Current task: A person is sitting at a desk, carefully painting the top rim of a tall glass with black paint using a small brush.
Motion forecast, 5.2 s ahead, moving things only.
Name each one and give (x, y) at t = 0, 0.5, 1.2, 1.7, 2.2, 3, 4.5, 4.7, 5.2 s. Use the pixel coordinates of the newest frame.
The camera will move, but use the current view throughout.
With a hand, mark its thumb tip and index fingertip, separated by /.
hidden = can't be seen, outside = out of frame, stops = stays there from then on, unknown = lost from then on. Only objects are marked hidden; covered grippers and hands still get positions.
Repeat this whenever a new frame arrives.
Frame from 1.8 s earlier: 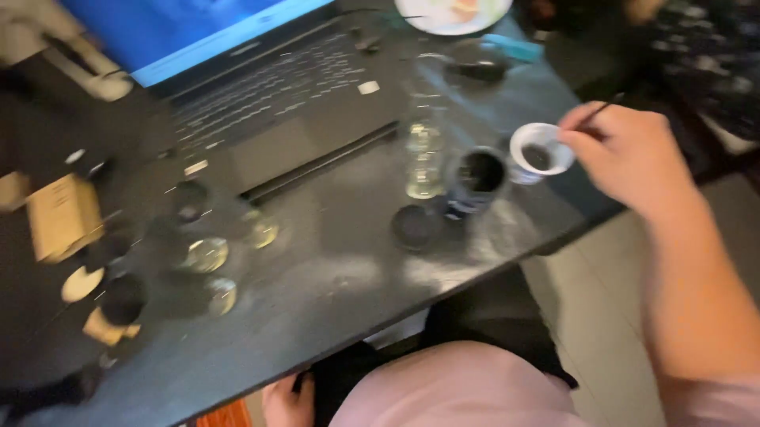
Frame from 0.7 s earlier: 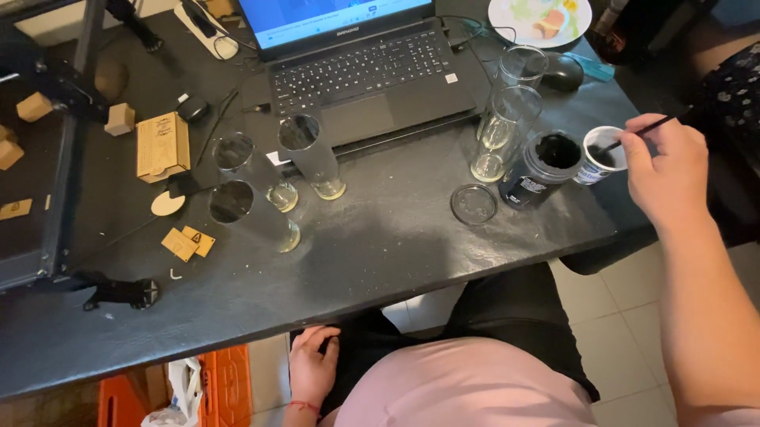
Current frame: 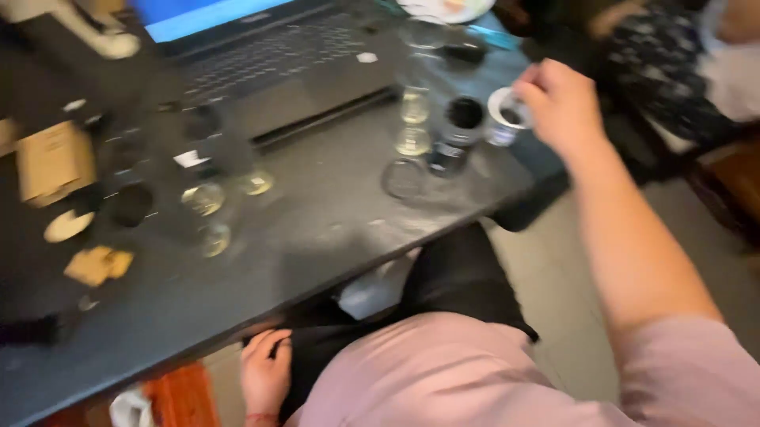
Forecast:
black-handled paintbrush: (531, 85) (541, 87) (527, 89) (523, 90) (531, 88) (543, 88) (538, 79) (542, 80) (546, 92)
right hand: (521, 88)/(523, 91) (520, 93)/(531, 104) (521, 83)/(520, 104) (516, 82)/(515, 98) (524, 81)/(524, 98) (533, 79)/(547, 102) (520, 85)/(527, 97) (524, 87)/(529, 96) (531, 94)/(532, 103)

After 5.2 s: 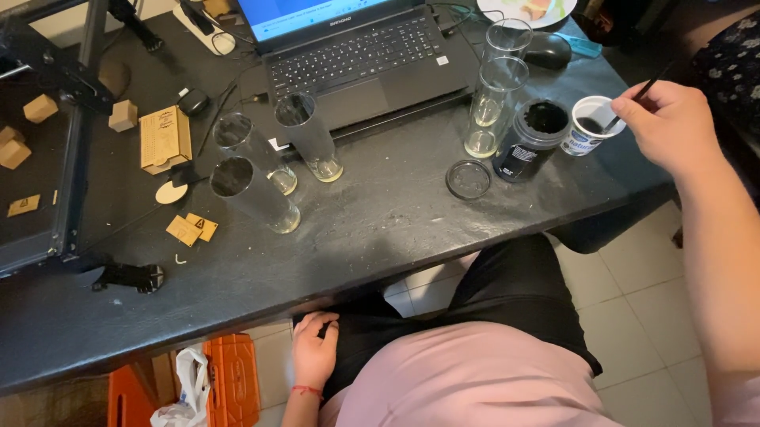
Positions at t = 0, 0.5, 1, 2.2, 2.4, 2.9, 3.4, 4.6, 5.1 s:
black-handled paintbrush: (635, 100) (632, 108) (632, 110) (664, 109) (670, 119) (652, 128) (641, 145) (632, 95) (630, 91)
small white plastic cup: (591, 126) (591, 126) (594, 125) (589, 122) (589, 122) (590, 120) (589, 123) (603, 118) (606, 116)
left hand: (331, 325)/(339, 317) (331, 325)/(339, 317) (332, 325)/(339, 318) (576, 254)/(575, 204) (618, 194)/(575, 136) (606, 148)/(553, 105) (604, 142)/(573, 108) (618, 133)/(591, 104) (618, 132)/(595, 102)
right hand: (618, 101)/(618, 110) (601, 127)/(625, 110) (591, 148)/(624, 112) (650, 113)/(646, 113) (654, 120)/(650, 117) (637, 122)/(639, 123) (629, 130)/(628, 141) (617, 103)/(622, 111) (610, 100)/(617, 109)

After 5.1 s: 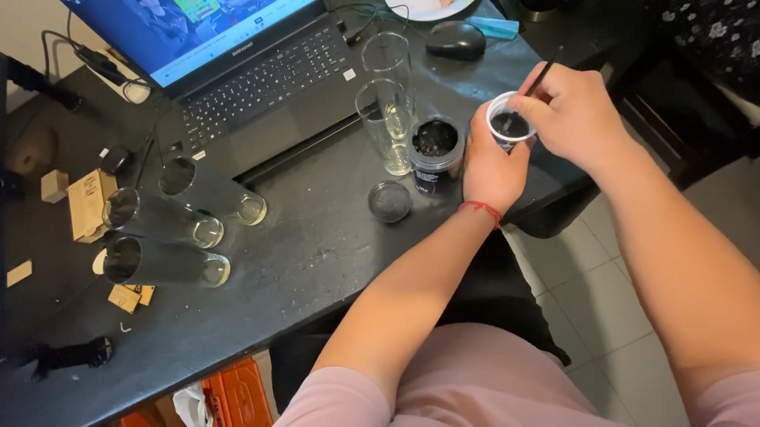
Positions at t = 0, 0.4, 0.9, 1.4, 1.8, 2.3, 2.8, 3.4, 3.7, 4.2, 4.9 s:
black-handled paintbrush: (532, 89) (529, 92) (575, 124) (562, 144) (560, 148) (562, 145) (584, 102) (549, 93) (550, 101) (550, 103) (584, 90)
right hand: (513, 102)/(522, 110) (510, 102)/(523, 110) (559, 124)/(559, 120) (554, 140)/(552, 138) (549, 132)/(549, 146) (555, 126)/(553, 156) (569, 102)/(565, 112) (530, 103)/(529, 111) (529, 111)/(539, 121) (521, 108)/(525, 120) (555, 91)/(556, 101)

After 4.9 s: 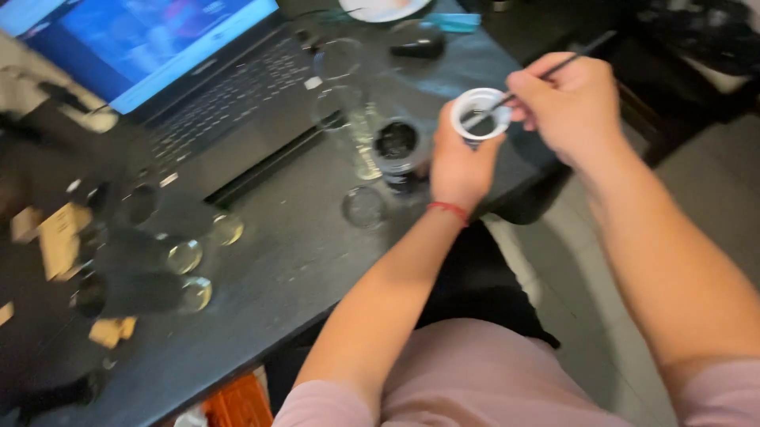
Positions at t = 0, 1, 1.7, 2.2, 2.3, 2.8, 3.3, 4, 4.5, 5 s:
black-handled paintbrush: (539, 78) (542, 122) (515, 90) (543, 130) (536, 135) (536, 137) (546, 131) (556, 100) (549, 86) (533, 103)
right hand: (512, 81)/(514, 92) (522, 117)/(513, 117) (499, 97)/(495, 102) (528, 122)/(531, 124) (524, 126)/(524, 126) (523, 131)/(517, 136) (524, 117)/(533, 124) (537, 95)/(534, 104) (529, 87)/(528, 91) (507, 115)/(509, 119)

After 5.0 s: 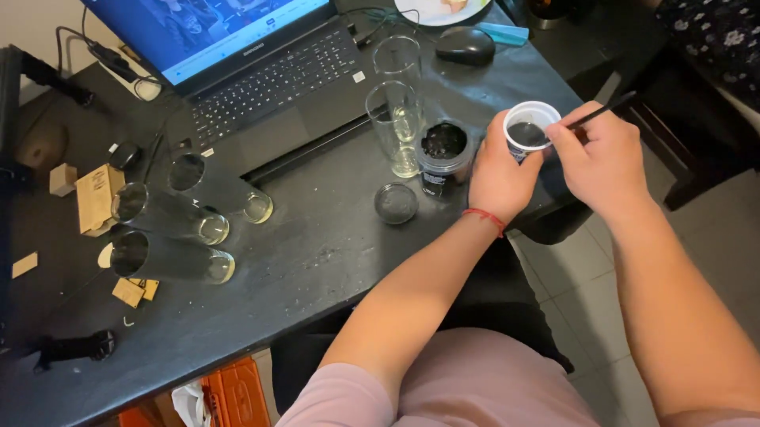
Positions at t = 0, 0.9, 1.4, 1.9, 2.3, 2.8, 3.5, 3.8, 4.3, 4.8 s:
black-handled paintbrush: (584, 120) (594, 136) (593, 145) (578, 155) (586, 155) (575, 160) (567, 137) (587, 131) (582, 156) (579, 160)
left hand: (539, 150)/(516, 114) (554, 145)/(516, 105) (555, 145)/(515, 105) (554, 146)/(513, 108) (550, 145)/(513, 107) (553, 146)/(515, 106) (549, 148)/(525, 114) (547, 150)/(526, 114) (552, 146)/(511, 108) (554, 145)/(513, 107)
right hand: (556, 129)/(556, 133) (583, 129)/(579, 142) (585, 131)/(578, 145) (564, 144)/(559, 147) (573, 146)/(565, 143) (566, 144)/(556, 146) (569, 138)/(555, 142) (567, 126)/(568, 123) (572, 129)/(577, 164) (564, 144)/(564, 151)

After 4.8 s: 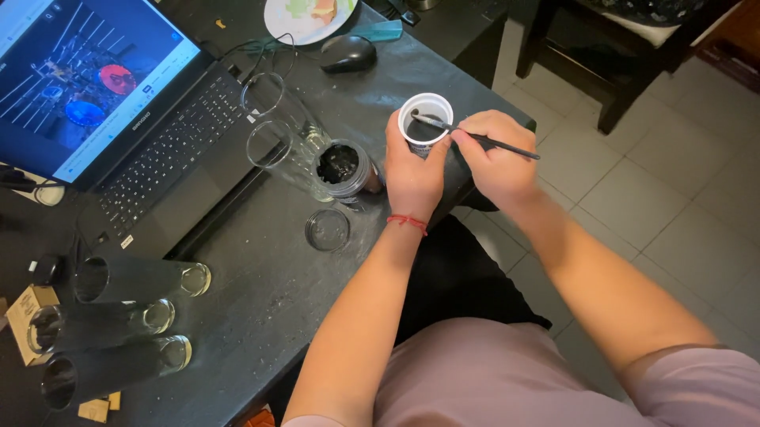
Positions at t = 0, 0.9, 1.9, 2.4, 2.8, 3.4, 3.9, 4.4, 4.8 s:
left hand: (451, 130)/(402, 104) (448, 132)/(401, 106) (446, 132)/(401, 107) (443, 135)/(399, 109) (445, 135)/(402, 108) (447, 134)/(402, 108) (445, 134)/(400, 108) (439, 135)/(406, 108) (436, 141)/(409, 112)
right hand: (458, 126)/(461, 133) (459, 122)/(462, 124) (462, 129)/(464, 132) (450, 117)/(463, 146) (459, 118)/(464, 150) (455, 136)/(458, 138) (462, 133)/(453, 141) (453, 132)/(455, 135) (466, 115)/(474, 131)

